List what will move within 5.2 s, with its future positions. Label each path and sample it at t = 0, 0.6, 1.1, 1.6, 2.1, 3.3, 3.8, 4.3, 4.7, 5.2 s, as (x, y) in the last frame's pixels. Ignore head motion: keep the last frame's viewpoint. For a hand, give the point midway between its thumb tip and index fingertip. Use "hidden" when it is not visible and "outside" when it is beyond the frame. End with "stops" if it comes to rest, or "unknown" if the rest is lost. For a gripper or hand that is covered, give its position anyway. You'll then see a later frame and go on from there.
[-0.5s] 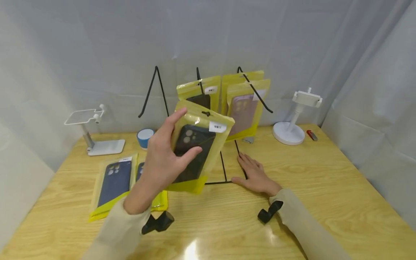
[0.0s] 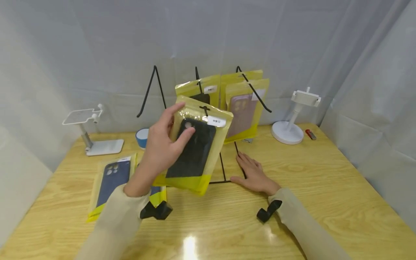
black phone case in yellow packet: (194, 146) (195, 128) (198, 117) (202, 119) stops
navy phone case in yellow packet: (114, 184) (114, 184) (114, 184) (114, 184) (114, 184) (115, 184) (111, 184) (106, 185) (102, 179) (117, 173)
left hand: (186, 118) (184, 102) (180, 105) (179, 121) (158, 147) (106, 168) (103, 169) (95, 170) (94, 161) (111, 153)

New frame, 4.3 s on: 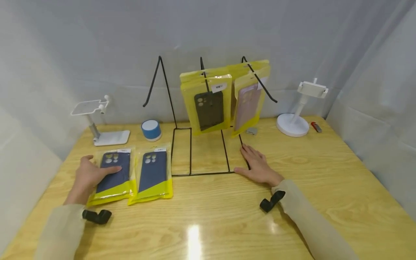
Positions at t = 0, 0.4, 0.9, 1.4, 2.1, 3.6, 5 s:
navy phone case in yellow packet: (114, 174) (110, 169) (124, 162) (134, 159) (136, 154) (153, 111) (162, 102)
left hand: (103, 161) (101, 151) (118, 144) (128, 143) (118, 136) (139, 97) (123, 113)

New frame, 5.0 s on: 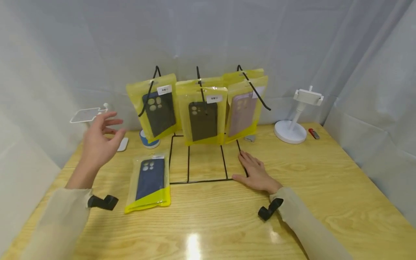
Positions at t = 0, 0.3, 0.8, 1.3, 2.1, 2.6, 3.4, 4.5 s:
navy phone case in yellow packet: (150, 181) (150, 181) (150, 181) (149, 180) (143, 182) (134, 176) (125, 172) (134, 159)
left hand: (119, 120) (119, 134) (137, 160) (139, 162) (138, 165) (126, 159) (120, 148) (115, 136)

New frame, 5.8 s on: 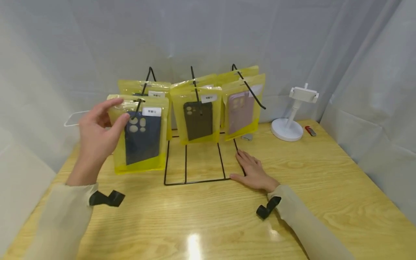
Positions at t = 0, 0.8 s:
navy phone case in yellow packet: (142, 134) (155, 120)

